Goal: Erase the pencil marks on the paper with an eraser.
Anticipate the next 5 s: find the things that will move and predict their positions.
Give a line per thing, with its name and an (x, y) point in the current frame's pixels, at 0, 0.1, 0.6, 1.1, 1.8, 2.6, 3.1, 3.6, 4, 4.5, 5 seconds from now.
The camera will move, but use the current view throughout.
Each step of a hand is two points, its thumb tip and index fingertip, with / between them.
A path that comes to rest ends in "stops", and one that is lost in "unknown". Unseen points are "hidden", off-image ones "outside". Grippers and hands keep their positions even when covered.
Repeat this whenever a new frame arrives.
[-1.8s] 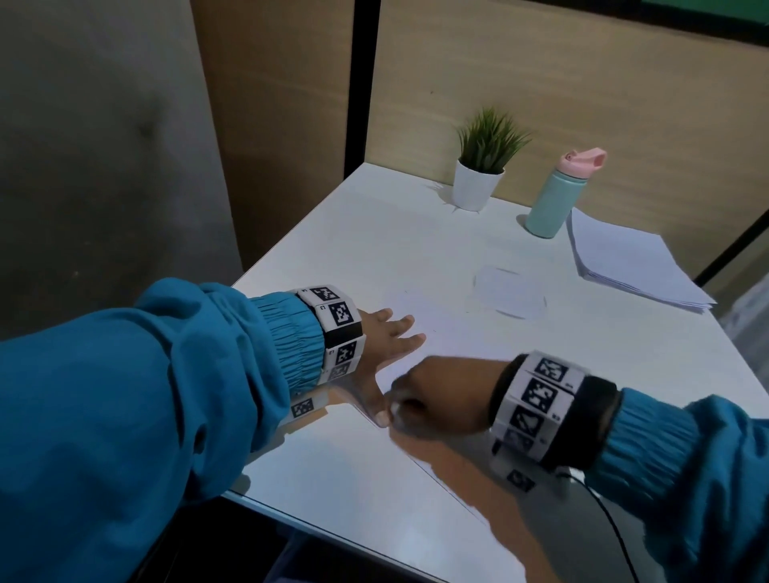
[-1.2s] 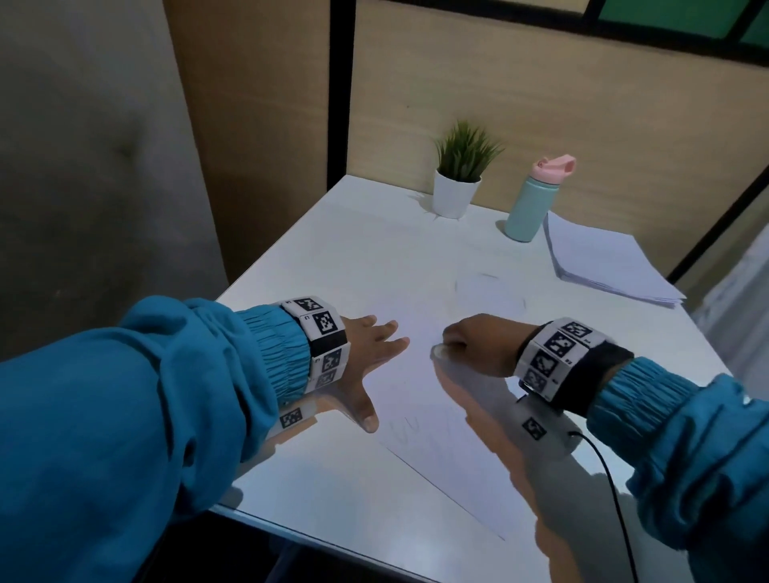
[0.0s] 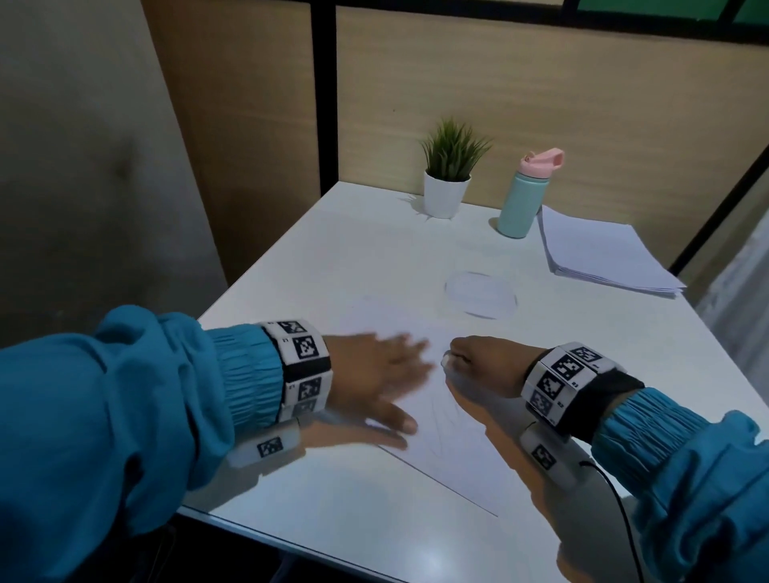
small white eraser: (447, 359) (447, 359) (446, 359) (440, 368) (388, 410) (386, 399) (386, 379) (375, 425) (368, 389) (369, 424) (411, 363)
left hand: (416, 429)/(424, 357) (420, 440)/(431, 372) (406, 359)/(384, 311) (365, 416)/(385, 336) (363, 414)/(397, 344) (361, 419)/(400, 347) (359, 419)/(399, 351) (361, 417)/(390, 335) (362, 432)/(395, 352) (358, 423)/(393, 341) (359, 419)/(394, 341)
right hand: (457, 355)/(471, 366) (456, 355)/(471, 367) (454, 355)/(469, 370) (444, 366)/(472, 373) (398, 404)/(403, 416) (389, 398)/(388, 403) (384, 383)/(387, 387) (376, 422)/(383, 425) (367, 393)/(370, 394) (370, 421)/(371, 425) (412, 357)/(411, 363)

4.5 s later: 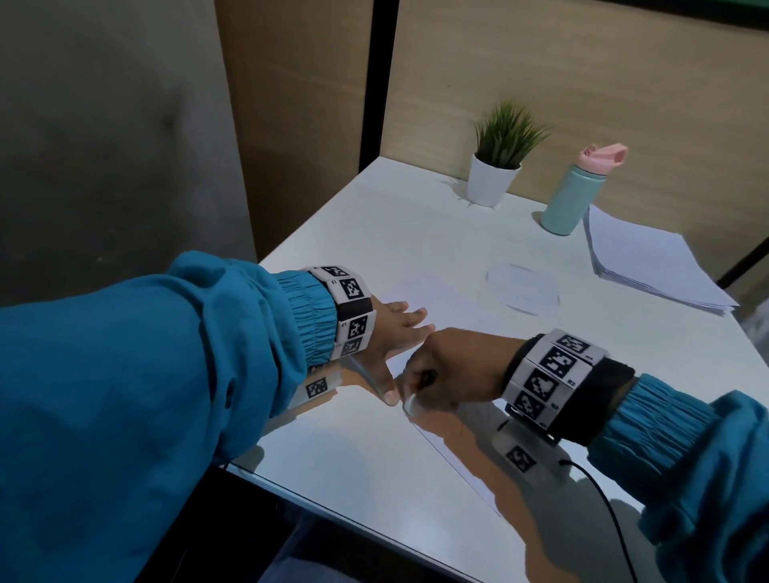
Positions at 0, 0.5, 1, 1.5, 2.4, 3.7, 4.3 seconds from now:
small white eraser: (411, 405) (454, 349) (471, 361) (451, 359) (430, 413) (503, 379) (501, 359)
white paper sheet with pencil marks: (459, 388) (458, 387) (467, 383) (463, 377) (463, 378) (453, 355) (448, 355)
left hand: (396, 402)/(433, 325) (397, 398)/(435, 325) (418, 418)/(437, 334) (407, 418)/(443, 331) (406, 417)/(440, 329) (451, 390)/(414, 310) (435, 408)/(435, 323)
right hand: (412, 402)/(413, 406) (456, 343)/(453, 349) (470, 358)/(475, 364) (453, 350)/(453, 362) (434, 408)/(452, 418) (508, 370)/(513, 379) (505, 349)/(516, 359)

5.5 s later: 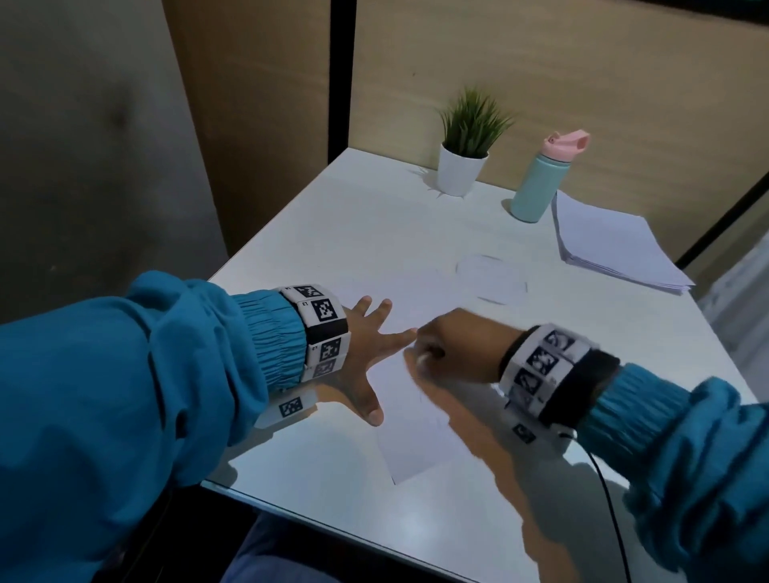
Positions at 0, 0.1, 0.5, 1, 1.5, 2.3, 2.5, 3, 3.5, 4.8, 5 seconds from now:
small white eraser: (423, 359) (401, 407) (416, 382) (427, 374) (416, 399) (434, 340) (415, 355) (410, 364) (392, 399) (414, 375) (442, 333)
white paper sheet with pencil marks: (418, 363) (418, 363) (417, 362) (418, 361) (416, 364) (396, 369) stops
right hand: (427, 352)/(432, 363) (407, 403)/(417, 417) (421, 377)/(433, 389) (434, 366)/(444, 378) (422, 394)/(438, 407) (435, 339)/(443, 347) (418, 352)/(428, 367) (410, 357)/(414, 366) (397, 394)/(405, 408) (420, 372)/(427, 384) (442, 326)/(448, 337)

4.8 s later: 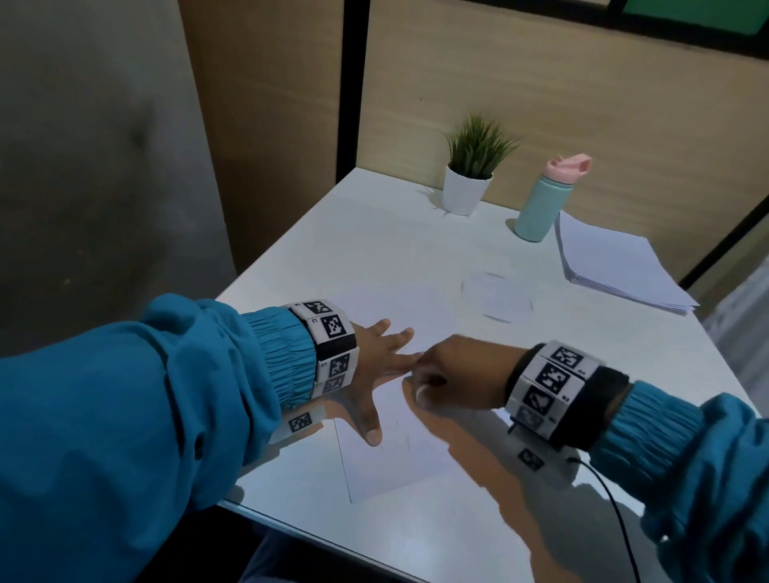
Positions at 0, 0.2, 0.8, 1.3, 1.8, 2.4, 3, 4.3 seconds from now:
small white eraser: (422, 392) (449, 350) (445, 357) (420, 403) (446, 377) (454, 390) (488, 377) (431, 411)
left hand: (375, 441)/(427, 351) (378, 442)/(423, 348) (376, 440)/(424, 348) (374, 442)/(427, 351) (377, 443)/(423, 348) (376, 441)/(423, 348) (358, 435)/(418, 350) (401, 448)/(437, 350)
right hand: (427, 389)/(435, 401) (449, 343)/(455, 354) (447, 353)/(455, 364) (425, 395)/(441, 411) (450, 372)/(460, 386) (463, 387)/(473, 399) (488, 373)/(502, 383) (433, 402)/(449, 416)

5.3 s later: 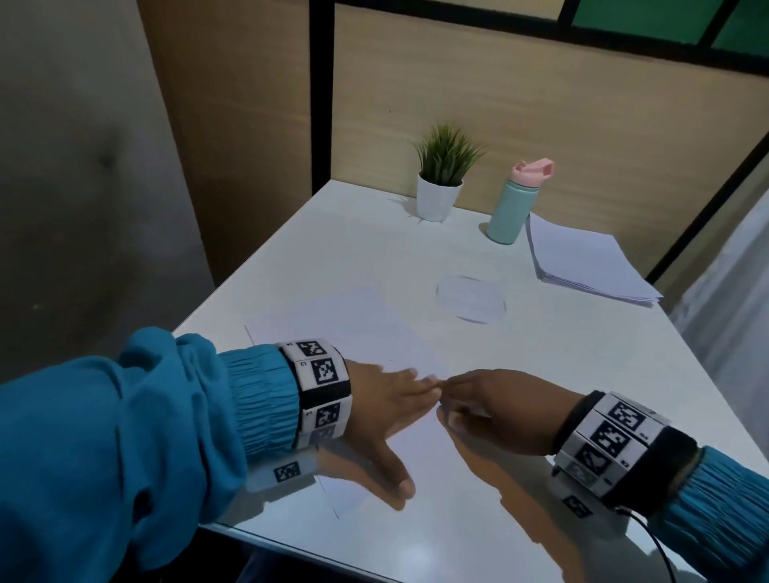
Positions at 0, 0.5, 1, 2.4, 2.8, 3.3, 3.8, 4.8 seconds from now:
small white eraser: (454, 418) (454, 419) (453, 420) (423, 391) (416, 397) (408, 410) (430, 377) (427, 388)
white paper sheet with pencil marks: (353, 385) (355, 385) (355, 385) (332, 410) (344, 406) (346, 401) (343, 396) (341, 394)
left hand: (410, 485)/(434, 381) (397, 412)/(379, 332) (412, 438)/(417, 359) (389, 462)/(421, 368) (385, 457)/(422, 364) (390, 449)/(422, 358) (392, 451)/(421, 359) (386, 458)/(422, 363)
right hand: (457, 412)/(460, 420) (459, 411)/(468, 416) (461, 412)/(462, 418) (425, 389)/(427, 393) (423, 396)/(427, 413) (412, 409)/(420, 424) (437, 372)/(441, 382) (435, 383)/(435, 395)

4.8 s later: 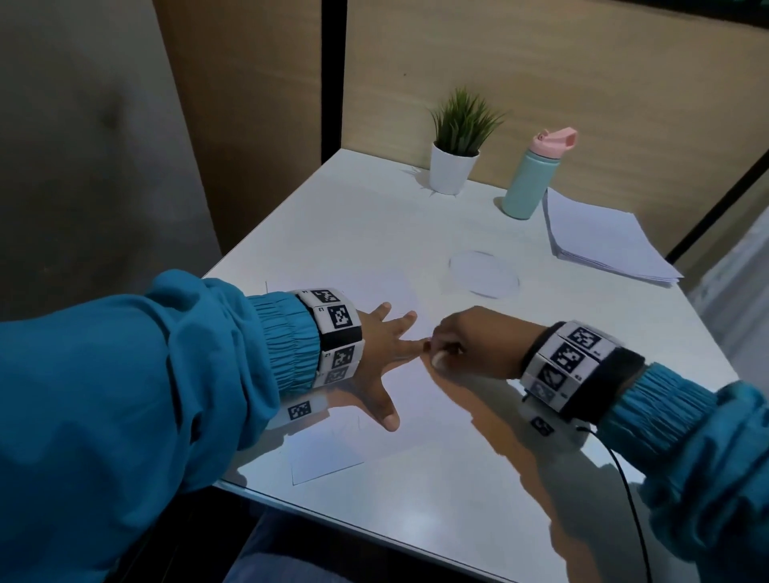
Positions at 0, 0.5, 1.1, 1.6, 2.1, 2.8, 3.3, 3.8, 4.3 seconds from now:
small white eraser: (439, 359) (432, 399) (424, 410) (443, 387) (432, 359) (463, 339) (413, 356) (405, 360) (397, 369)
white paper sheet with pencil marks: (351, 364) (350, 363) (351, 363) (351, 364) (366, 361) (433, 336) stops
left hand: (395, 427)/(434, 336) (396, 426)/(431, 333) (397, 425)/(432, 333) (396, 427)/(431, 334) (422, 418)/(439, 322) (395, 388)/(398, 304) (398, 402)/(405, 307) (403, 409)/(419, 314) (397, 413)/(417, 314)
right hand: (447, 355)/(446, 367) (440, 396)/(448, 409) (432, 402)/(440, 416) (452, 379)/(462, 392) (436, 356)/(440, 369) (470, 338)/(485, 350) (415, 347)/(428, 361) (408, 350)/(419, 364) (401, 358)/(408, 374)

